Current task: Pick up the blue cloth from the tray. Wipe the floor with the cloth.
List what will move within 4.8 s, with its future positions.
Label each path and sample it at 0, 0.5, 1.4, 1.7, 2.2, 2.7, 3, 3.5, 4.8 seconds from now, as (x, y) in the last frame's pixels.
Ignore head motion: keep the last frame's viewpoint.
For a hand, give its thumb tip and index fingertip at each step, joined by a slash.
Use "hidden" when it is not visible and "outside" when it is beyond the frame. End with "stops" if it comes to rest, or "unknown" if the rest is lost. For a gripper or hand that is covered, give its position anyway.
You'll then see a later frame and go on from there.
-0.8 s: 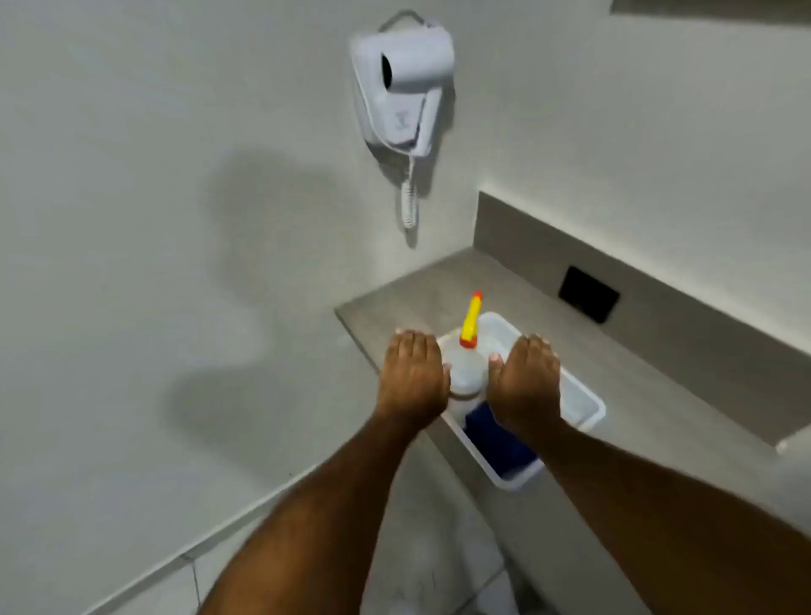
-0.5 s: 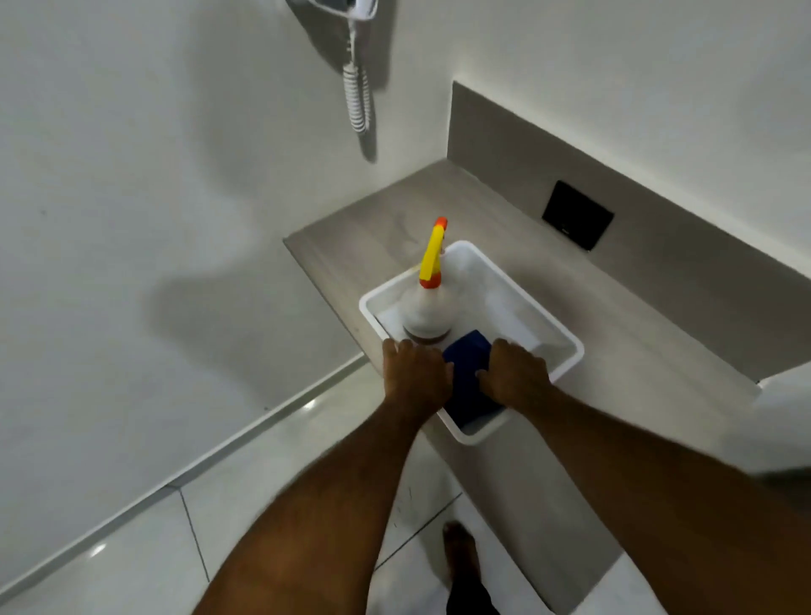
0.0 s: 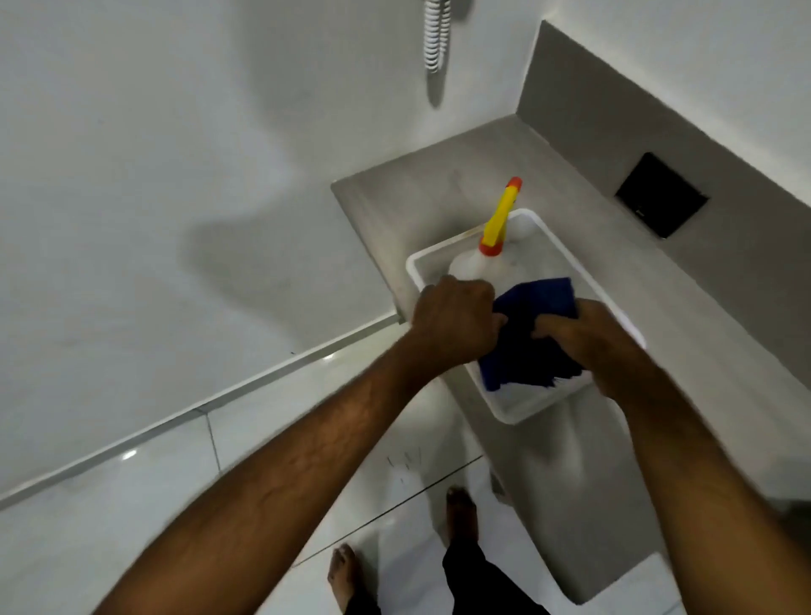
blue cloth: (532, 335) (370, 449) (413, 431) (401, 470) (372, 443) (346, 426) (369, 439) (346, 420) (368, 445)
left hand: (505, 312)/(484, 316) (312, 445)/(297, 427) (354, 489)/(325, 446) stops
right hand: (533, 331)/(527, 317) (366, 447)/(375, 432) (401, 437)/(414, 421) (401, 491)/(391, 471) (370, 463)/(363, 442) (343, 441)/(336, 424) (360, 455)/(363, 431) (339, 440)/(333, 418) (372, 460)/(356, 447)

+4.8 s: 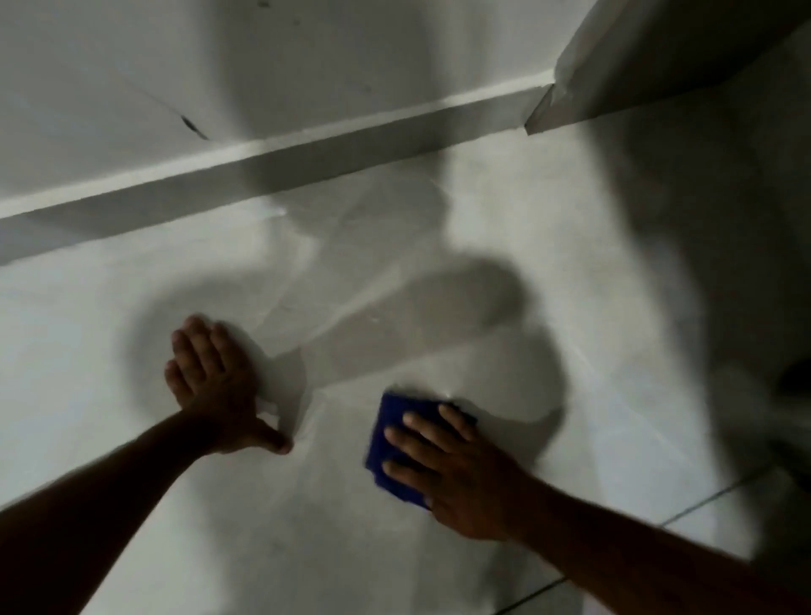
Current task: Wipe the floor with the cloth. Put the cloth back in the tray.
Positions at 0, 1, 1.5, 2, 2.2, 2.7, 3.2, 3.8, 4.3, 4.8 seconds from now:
blue cloth: (418, 446) (478, 590) (515, 450) (398, 526) (521, 501) (334, 613) (463, 551) outside hidden hidden
left hand: (302, 450)/(202, 322) outside/(214, 566) outside/(228, 530) outside/(230, 528) outside outside outside/(253, 562) outside unknown
right hand: (430, 493)/(388, 456) outside/(462, 559) (477, 482)/(500, 430) (402, 580)/(374, 526) (476, 514)/(523, 477) outside (429, 590)/(438, 524) outside unknown

